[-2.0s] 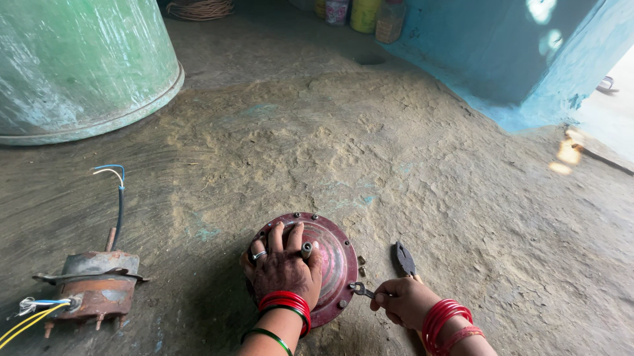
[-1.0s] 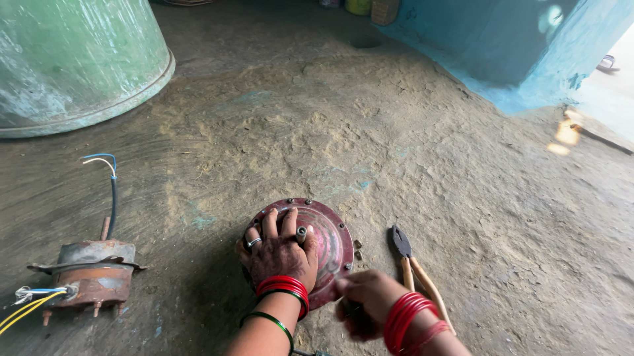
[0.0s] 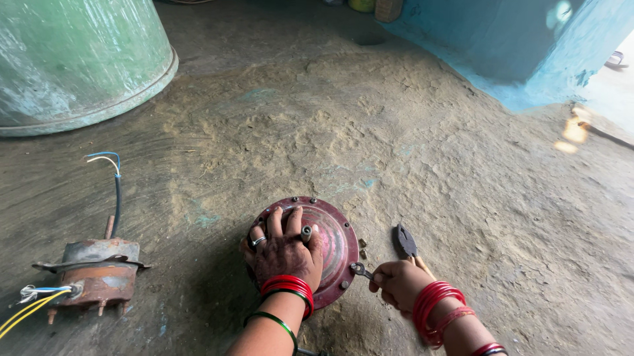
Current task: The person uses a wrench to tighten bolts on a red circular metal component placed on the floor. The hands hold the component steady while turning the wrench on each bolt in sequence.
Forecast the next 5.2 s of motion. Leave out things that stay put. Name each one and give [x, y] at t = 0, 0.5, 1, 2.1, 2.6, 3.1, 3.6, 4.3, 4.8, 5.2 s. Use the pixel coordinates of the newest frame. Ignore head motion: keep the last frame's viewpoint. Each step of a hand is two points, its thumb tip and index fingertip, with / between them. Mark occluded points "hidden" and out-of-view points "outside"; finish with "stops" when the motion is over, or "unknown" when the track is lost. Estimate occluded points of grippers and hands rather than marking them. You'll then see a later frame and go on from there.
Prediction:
small steel wrench: [373, 278] [342, 296] [386, 279] [366, 283] [352, 282] [383, 272] [376, 281] [344, 285] [382, 259] [382, 280]
right hand: [381, 268]/[374, 289] [343, 278]/[335, 289] [384, 273]/[379, 290] [368, 280]/[362, 296] [356, 274]/[350, 274] [384, 271]/[379, 278] [379, 280]/[374, 286] [345, 277]/[336, 282] [380, 263]/[378, 266] [384, 279]/[382, 286]

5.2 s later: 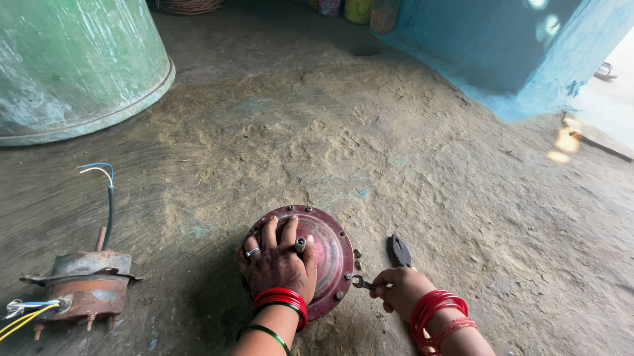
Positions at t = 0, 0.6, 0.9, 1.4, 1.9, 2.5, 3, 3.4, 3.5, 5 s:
small steel wrench: [376, 289] [373, 284] [353, 295] [329, 295] [370, 267] [373, 282] [371, 284] [357, 293] [354, 293] [365, 289]
right hand: [379, 288]/[377, 295] [376, 288]/[370, 294] [352, 298]/[349, 311] [335, 280]/[320, 285] [369, 268]/[362, 279] [382, 289]/[374, 292] [376, 287]/[372, 296] [359, 293]/[353, 308] [353, 291]/[347, 307] [370, 293]/[364, 303]

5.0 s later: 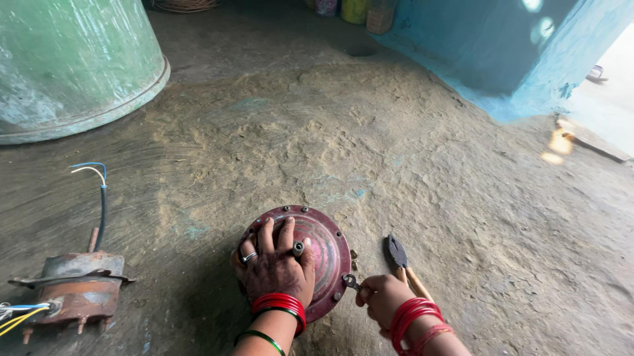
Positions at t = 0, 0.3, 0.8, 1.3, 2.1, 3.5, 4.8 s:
small steel wrench: [363, 291] [352, 292] [372, 279] [372, 281] [367, 282] [376, 282] [354, 293]
right hand: [368, 295]/[362, 306] [352, 285]/[344, 301] [369, 280]/[366, 285] [377, 285]/[371, 285] [372, 285]/[365, 286] [377, 287]/[372, 294] [355, 296]/[352, 306]

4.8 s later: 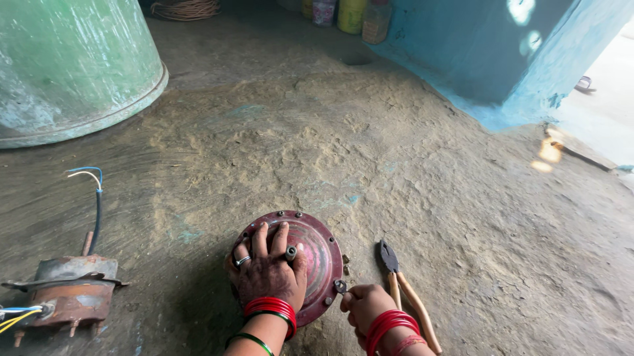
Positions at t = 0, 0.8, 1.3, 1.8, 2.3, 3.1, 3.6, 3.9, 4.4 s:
small steel wrench: [348, 298] [371, 271] [363, 297] hidden hidden [343, 311] stops
left hand: [299, 252]/[282, 222] [301, 249]/[291, 220] [299, 252]/[291, 221] [307, 259]/[293, 221] [311, 246]/[285, 223] [306, 246]/[286, 226] stops
right hand: [349, 301]/[345, 311] [360, 271]/[354, 278] [366, 295]/[359, 301] [350, 285]/[341, 264] [353, 278]/[351, 271] [342, 295]/[337, 286] [338, 296]/[340, 286] stops

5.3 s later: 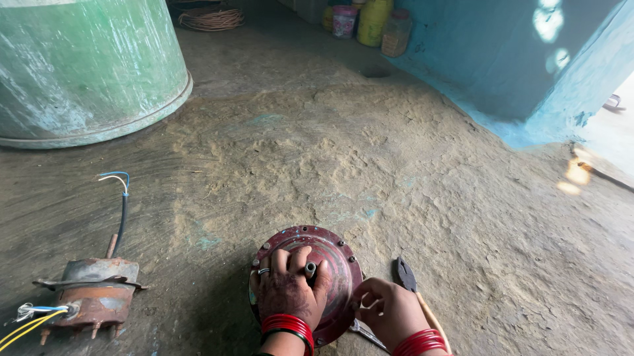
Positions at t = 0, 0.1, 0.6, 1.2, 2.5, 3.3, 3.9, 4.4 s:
small steel wrench: [371, 335] [371, 335] [371, 335] [371, 335] [368, 341] [376, 326] [383, 319] [377, 320]
left hand: [325, 265]/[307, 249] [326, 265]/[307, 249] [327, 266]/[308, 249] [325, 266]/[308, 250] [321, 252]/[306, 251] [326, 265]/[310, 251] stops
right hand: [354, 317]/[360, 303] [351, 311]/[356, 303] [355, 311]/[357, 300] [355, 309]/[358, 300] [370, 349]/[379, 340] [373, 332]/[377, 329] [372, 318]/[370, 327] [371, 321]/[368, 334]

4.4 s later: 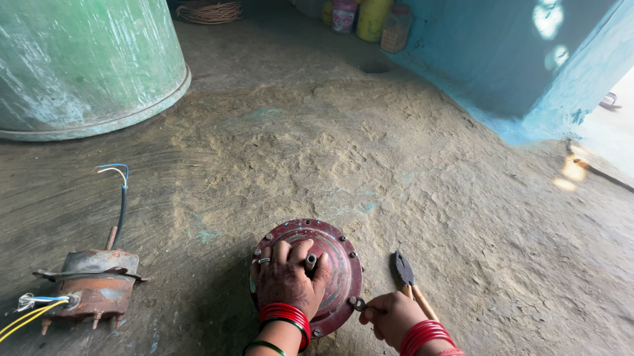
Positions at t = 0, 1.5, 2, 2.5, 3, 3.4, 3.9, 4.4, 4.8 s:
small steel wrench: [375, 310] [384, 323] [389, 316] [380, 321] [370, 333] [339, 342] [371, 325] [384, 323] [382, 320]
right hand: [369, 312]/[365, 324] [389, 320]/[380, 317] [392, 321]/[387, 311] [382, 320]/[375, 326] [370, 335]/[366, 350] [335, 336]/[327, 344] [373, 327]/[363, 328] [380, 322]/[379, 331] [379, 320]/[377, 328]

